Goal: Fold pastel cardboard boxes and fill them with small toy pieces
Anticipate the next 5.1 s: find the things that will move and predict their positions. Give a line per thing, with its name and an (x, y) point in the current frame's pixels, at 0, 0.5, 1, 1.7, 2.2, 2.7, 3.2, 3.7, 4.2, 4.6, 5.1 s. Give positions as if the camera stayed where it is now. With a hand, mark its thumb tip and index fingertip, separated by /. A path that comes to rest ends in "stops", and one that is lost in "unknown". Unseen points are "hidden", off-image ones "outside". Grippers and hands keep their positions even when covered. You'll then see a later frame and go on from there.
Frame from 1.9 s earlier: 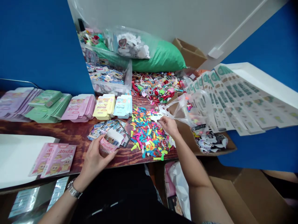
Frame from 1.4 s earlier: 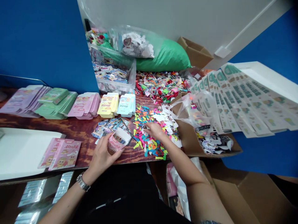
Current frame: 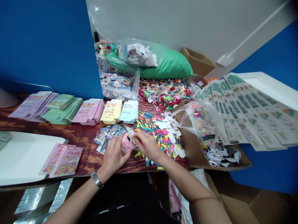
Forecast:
pink cardboard box: (127, 142) (129, 145) (129, 145) (131, 146) (129, 144) (122, 142) (123, 150) (119, 147) stops
pale green keychain charm: hidden hidden hidden (155, 105) (150, 94) (127, 132) (121, 139) (116, 140) hidden hidden hidden
left hand: (128, 149)/(124, 134) (129, 151)/(124, 135) (129, 150)/(125, 135) (130, 153)/(126, 136) (131, 150)/(125, 135) (126, 147)/(118, 132) (128, 157)/(120, 139) (125, 154)/(114, 138) (124, 155)/(115, 139) (123, 153)/(113, 138) (124, 155)/(113, 138)
right hand: (133, 140)/(131, 139) (149, 105)/(150, 101) (147, 100)/(148, 98) (153, 102)/(153, 101) (154, 97)/(153, 98) (129, 128)/(127, 128) (119, 132)/(115, 130) (122, 145)/(118, 143) (120, 148)/(117, 146) (121, 151)/(120, 143) (120, 157)/(118, 148)

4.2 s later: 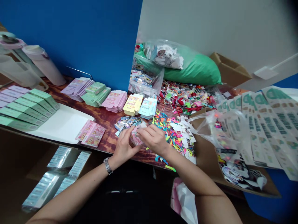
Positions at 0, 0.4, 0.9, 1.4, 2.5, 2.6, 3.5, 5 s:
pink cardboard box: (137, 136) (136, 135) (137, 135) (137, 137) (114, 138) (109, 136) hidden (101, 138)
pink cardboard box: hidden hidden hidden hidden (112, 99) (112, 99) (110, 105) (128, 132)
left hand: (140, 143)/(135, 127) (139, 141)/(134, 125) (140, 143)/(135, 125) (139, 144)/(136, 129) (117, 144)/(117, 126) (113, 141)/(112, 126) (121, 120)/(100, 100) (133, 137)/(126, 118)
right hand: (139, 134)/(137, 132) (140, 137)/(140, 130) (139, 142)/(138, 134) (144, 137)/(141, 129) (130, 126)/(126, 119) (126, 116)/(124, 110) (116, 99)/(114, 93) (137, 132)/(131, 129)

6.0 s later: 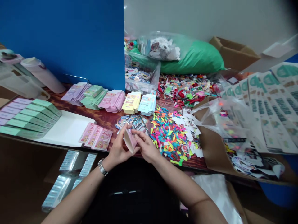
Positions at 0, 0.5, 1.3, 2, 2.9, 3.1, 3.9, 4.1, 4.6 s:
pink cardboard box: (130, 140) (126, 134) (132, 134) (135, 135) (139, 136) (143, 134) stops
dark printed card packet: hidden (149, 127) (135, 132) (138, 133) (142, 134) (145, 132) (145, 130) stops
small white sticker: hidden hidden hidden (183, 114) (167, 129) (163, 128) hidden hidden hidden
left hand: (137, 146)/(124, 123) (131, 141)/(123, 125) (134, 139)/(129, 127) (138, 141)/(132, 127) (139, 142)/(136, 128) (140, 140)/(138, 126) (142, 139)/(139, 124) (141, 138)/(138, 123) (141, 136)/(139, 121)
right hand: (138, 133)/(134, 128) (147, 135)/(149, 132) (159, 126)/(156, 121) (181, 114)/(178, 116) (165, 129)/(165, 130) (160, 130)/(160, 131) (160, 115)/(158, 114) (167, 104)/(165, 102) (164, 98)/(162, 95)

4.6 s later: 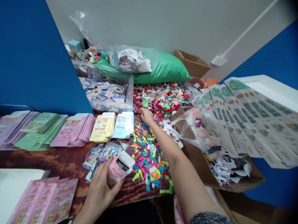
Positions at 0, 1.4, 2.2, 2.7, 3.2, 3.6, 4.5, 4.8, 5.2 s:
pink cardboard box: (120, 169) (114, 167) (111, 193) (109, 199) (106, 182) (105, 180) (105, 178) (104, 178) (108, 181)
keychain charm with metal ring: (138, 112) (135, 139) (106, 201) (113, 199) (115, 192) (115, 184) (117, 172) (115, 173) (107, 178)
dark printed card packet: (122, 165) (117, 161) (113, 181) (109, 182) (110, 175) (109, 171) (107, 171) hidden hidden
left hand: (119, 176)/(113, 157) (117, 178)/(107, 159) (121, 212)/(118, 179) (115, 218)/(118, 181) (114, 193)/(99, 168) (114, 191)/(101, 168) (108, 189)/(94, 169) (106, 189)/(90, 169) (112, 189)/(96, 171)
right hand: (143, 113)/(140, 110) (141, 140)/(136, 129) (115, 197)/(100, 189) (124, 195)/(107, 192) (123, 187)/(107, 186) (120, 178)/(110, 178) (120, 172)/(118, 167) (122, 178)/(117, 177) (108, 175)/(103, 173)

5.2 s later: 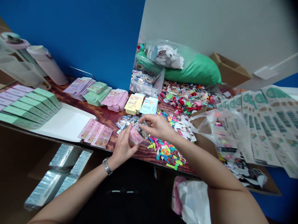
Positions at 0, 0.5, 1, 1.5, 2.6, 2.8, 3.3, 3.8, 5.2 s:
pink cardboard box: (137, 134) (134, 133) (135, 137) (135, 137) (138, 137) (136, 138) (134, 137) (135, 136) (107, 132)
left hand: (137, 142)/(132, 124) (135, 141)/(129, 122) (136, 143)/(135, 128) (137, 143)/(131, 124) (134, 144)/(135, 126) (134, 144)/(132, 124) (135, 143)/(129, 125) (132, 144)/(130, 125) (115, 138)/(116, 125)
right hand: (142, 126)/(139, 124) (147, 129)/(141, 126) (143, 135)/(138, 129) (141, 135)/(136, 132) (140, 136)/(135, 131) (141, 134)/(137, 128) (141, 136)/(135, 132) (141, 139)/(138, 131) (117, 102)/(118, 91)

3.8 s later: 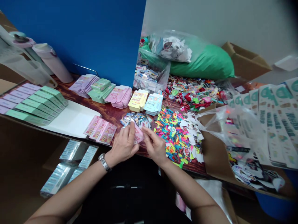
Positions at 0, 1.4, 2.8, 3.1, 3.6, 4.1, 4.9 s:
pink cardboard box: (138, 134) (111, 129) (108, 135) stops
pink cardboard box: (117, 95) (115, 95) (136, 123) (137, 127) (134, 126) (132, 132) (131, 127)
left hand: (136, 141)/(133, 122) (119, 135)/(119, 122) (136, 130)/(131, 114) (138, 133)/(135, 119) (136, 133)/(127, 115) (141, 140)/(122, 111) (133, 133)/(126, 121)
right hand: (145, 136)/(141, 128) (120, 98)/(121, 88) (141, 129)/(137, 124) (142, 123)/(137, 121) (140, 133)/(132, 123) (145, 123)/(142, 119) (166, 122)/(163, 121)

